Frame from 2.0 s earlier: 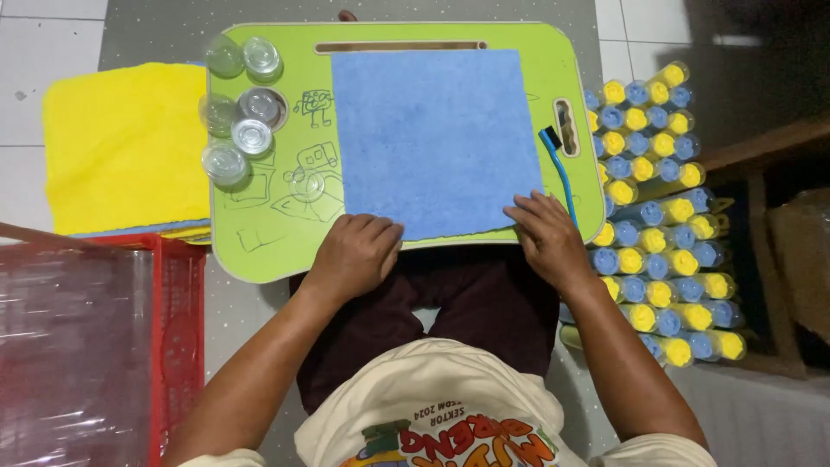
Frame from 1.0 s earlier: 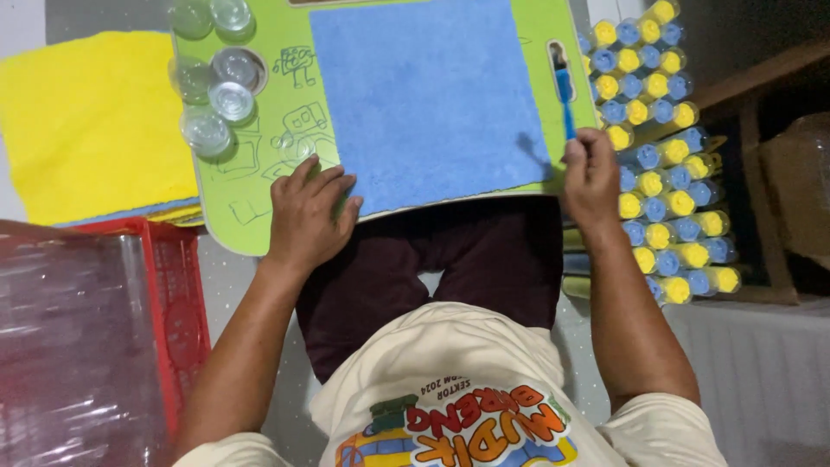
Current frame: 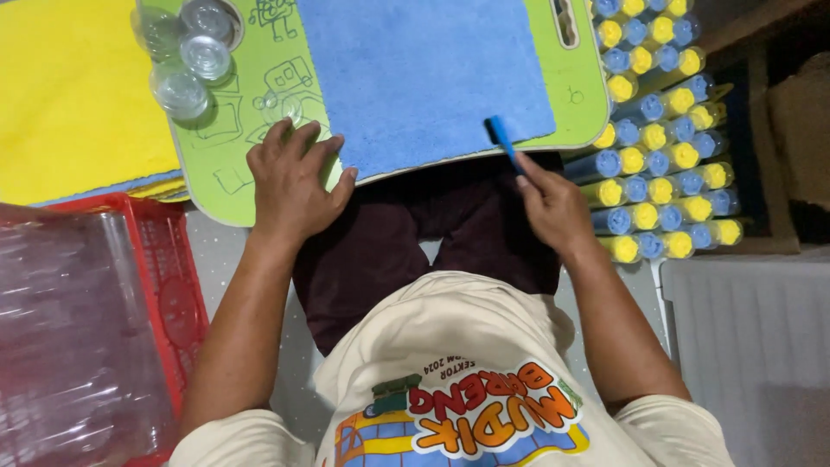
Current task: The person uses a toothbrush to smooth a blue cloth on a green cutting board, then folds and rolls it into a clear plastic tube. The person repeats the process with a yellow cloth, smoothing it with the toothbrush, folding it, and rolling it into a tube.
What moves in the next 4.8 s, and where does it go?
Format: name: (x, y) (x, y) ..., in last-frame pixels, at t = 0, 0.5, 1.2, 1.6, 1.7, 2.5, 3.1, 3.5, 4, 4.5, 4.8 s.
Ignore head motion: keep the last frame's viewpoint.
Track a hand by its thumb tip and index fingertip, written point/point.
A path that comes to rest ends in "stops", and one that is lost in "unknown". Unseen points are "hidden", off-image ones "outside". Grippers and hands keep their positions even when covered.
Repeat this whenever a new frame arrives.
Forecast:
blue toothbrush: (514, 158) (498, 132) (542, 142) (471, 134) (391, 150) (535, 108) (487, 130) (545, 102) (415, 137) (543, 90) (377, 130)
left hand: (353, 171)/(339, 141) (358, 172)/(347, 145) (355, 173)/(344, 155) (351, 157)/(346, 148) (350, 162)/(348, 145) (351, 161)/(348, 146) (354, 155)/(349, 136) (351, 160)/(347, 142) (350, 160)/(345, 144) (348, 157)/(345, 143) (347, 151)/(343, 135)
right hand: (523, 186)/(516, 158) (505, 172)/(500, 141) (548, 170)/(543, 138) (489, 165)/(480, 135) (416, 177)/(392, 152) (540, 148)/(538, 111) (500, 158)/(485, 129) (553, 142)/(547, 103) (442, 168)/(417, 143) (550, 137)/(545, 97) (405, 157)/(376, 129)

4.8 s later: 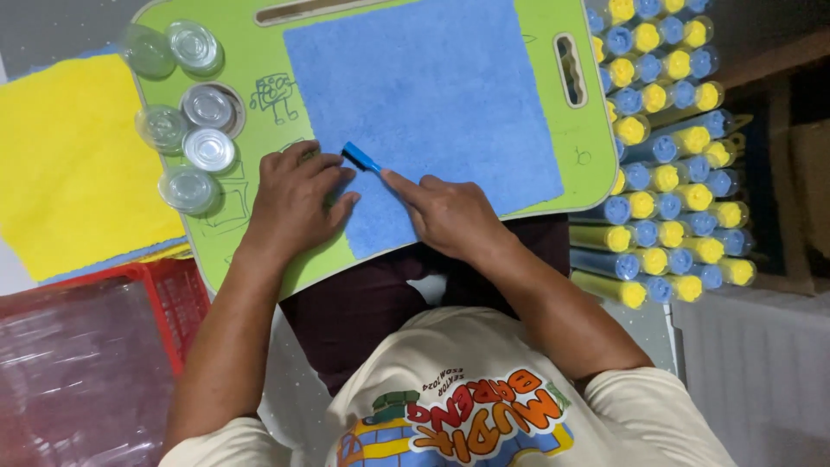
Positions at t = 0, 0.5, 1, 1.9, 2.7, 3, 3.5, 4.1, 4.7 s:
blue toothbrush: (385, 175) (555, 152) (381, 159) (413, 139) (544, 101) (358, 135) (554, 110) (401, 117) (527, 57)
left hand: (355, 191)/(350, 176) (355, 196)/(350, 177) (355, 178)/(349, 160) (354, 167)/(350, 153) (350, 167)/(345, 149) (343, 156)/(337, 141) (343, 158)/(339, 140) (339, 145)/(336, 131) (337, 134)/(336, 124)
right hand: (412, 198)/(383, 172) (564, 182)/(557, 147) (406, 185)/(380, 160) (439, 168)/(413, 140) (552, 140)/(548, 102) (388, 161)/(357, 136) (564, 140)/(557, 104) (427, 147)/(406, 123) (531, 106)/(525, 66)

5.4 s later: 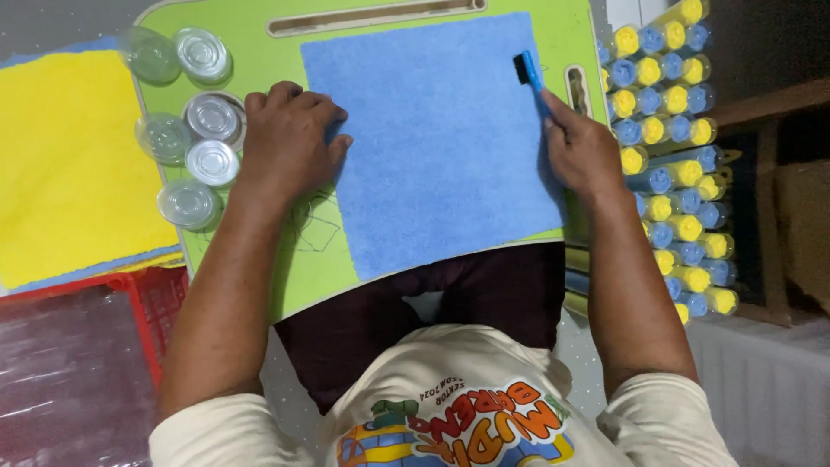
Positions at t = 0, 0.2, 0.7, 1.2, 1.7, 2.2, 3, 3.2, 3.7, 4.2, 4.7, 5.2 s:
blue cloth: (434, 143) (434, 143) (434, 143) (434, 143) (434, 143) (434, 143) (434, 143) (434, 143) (418, 147) (424, 119) (411, 112) (415, 112)
blue toothbrush: (541, 99) (558, 68) (412, 95) (561, 52) (432, 68) (575, 65) (552, 186) stops
left hand: (344, 139)/(335, 115) (344, 140)/(335, 121) (346, 126)/(335, 101) (346, 120)/(337, 100) (342, 114)/(328, 82) (334, 114)/(326, 79) (378, 272)/(366, 247) (367, 275)/(362, 258) (348, 241)/(343, 229) (312, 85)/(305, 80) (395, 136)/(360, 83) (395, 143)/(359, 84)
right hand: (552, 124)/(544, 98) (562, 105)/(561, 68) (431, 125)/(413, 94) (561, 90)/(563, 51) (445, 90)/(430, 65) (578, 104)/(573, 67) (517, 216)/(530, 183) (502, 248)/(507, 217) (549, 205)/(541, 188) (519, 54)/(522, 39) (440, 102)/(435, 54) (455, 77)/(461, 35)

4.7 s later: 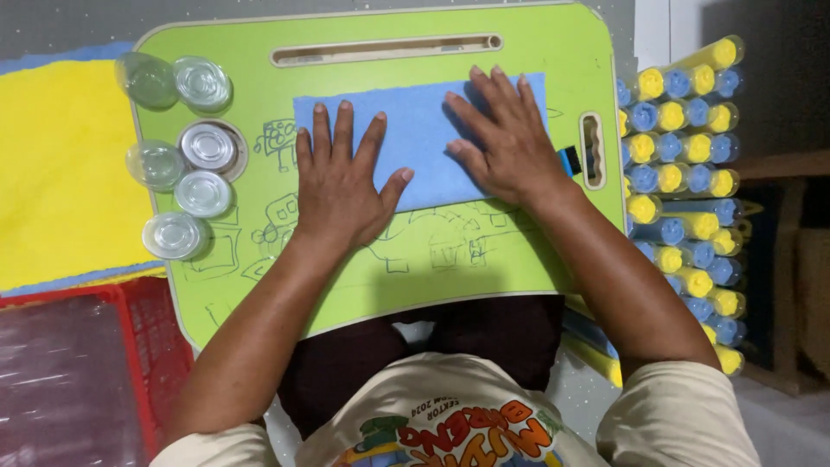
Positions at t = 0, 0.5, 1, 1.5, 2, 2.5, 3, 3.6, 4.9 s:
blue cloth: (423, 147) (426, 145) (444, 159) (456, 185) (464, 177) (426, 198) stops
clear plastic tube: hidden hidden hidden hidden hidden hidden outside outside (305, 201)
left hand: (406, 170)/(375, 117) (405, 176)/(374, 118) (385, 131)/(382, 97) (472, 127)/(456, 77) (473, 115)/(466, 80) (326, 208)/(313, 188) outside outside (314, 160)/(280, 112)
right hand: (451, 140)/(449, 95) (467, 116)/(475, 77) (508, 178)/(498, 121) (501, 256)/(507, 222) (448, 256)/(451, 209) (347, 255)/(334, 239) (86, 394)/(38, 378) (73, 398)/(31, 384) (450, 285)/(450, 268)

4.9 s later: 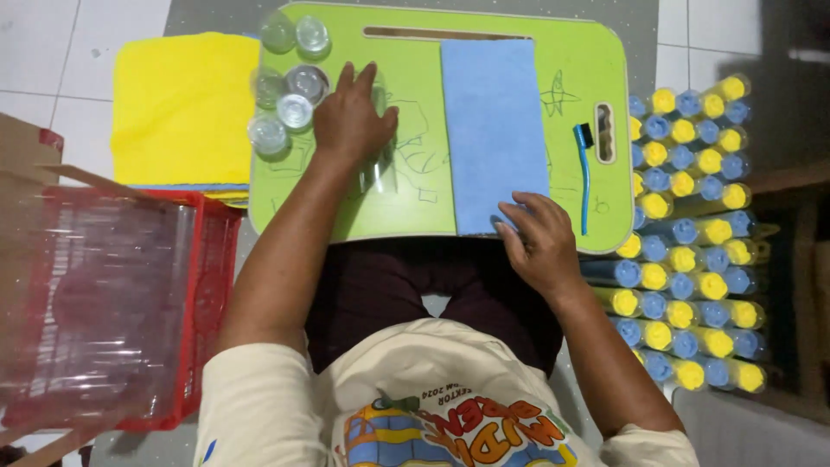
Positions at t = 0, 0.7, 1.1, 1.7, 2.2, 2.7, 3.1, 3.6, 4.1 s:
clear plastic tube: (379, 135) (412, 95) stops
left hand: (388, 110)/(367, 64) (456, 248)/(484, 215) (478, 232)/(482, 220) (481, 181)/(472, 158) (460, 151)/(460, 114) (482, 161)/(472, 140) (486, 157)/(475, 134) (508, 188)/(501, 152) (509, 177)/(498, 159)
right hand: (501, 226)/(504, 207) (507, 259)/(503, 216) (533, 244)/(527, 224) (536, 167)/(533, 158) (524, 137)/(535, 145) (526, 135)/(539, 114) (494, 176)/(497, 144) (503, 113)/(507, 75) (512, 140)/(507, 134)

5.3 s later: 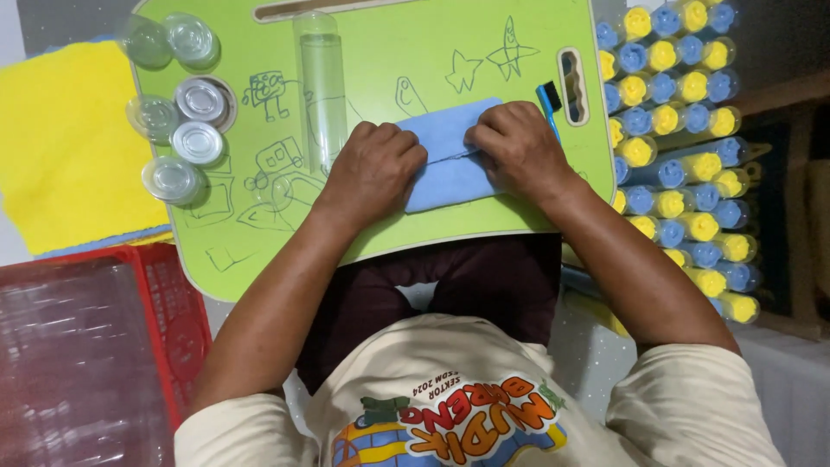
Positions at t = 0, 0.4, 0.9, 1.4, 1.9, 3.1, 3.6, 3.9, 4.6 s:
blue cloth: (449, 156) (447, 160) (445, 162) (444, 156) (444, 153) (438, 144) (439, 140) (435, 138) (430, 136)
left hand: (417, 158)/(414, 160) (437, 211)/(424, 155) (428, 208)/(428, 165) (429, 187)/(416, 181) (430, 190)/(418, 174) (419, 159)/(408, 158) (421, 160)/(408, 130) (414, 151)/(403, 153) (416, 132)/(405, 131)
right hand: (475, 137)/(474, 140) (466, 191)/(470, 157) (454, 211)/(455, 157) (463, 176)/(471, 171) (462, 163)/(459, 160) (454, 154)/(448, 145) (438, 160)/(439, 148) (437, 158)/(435, 138) (435, 143)/(435, 130)

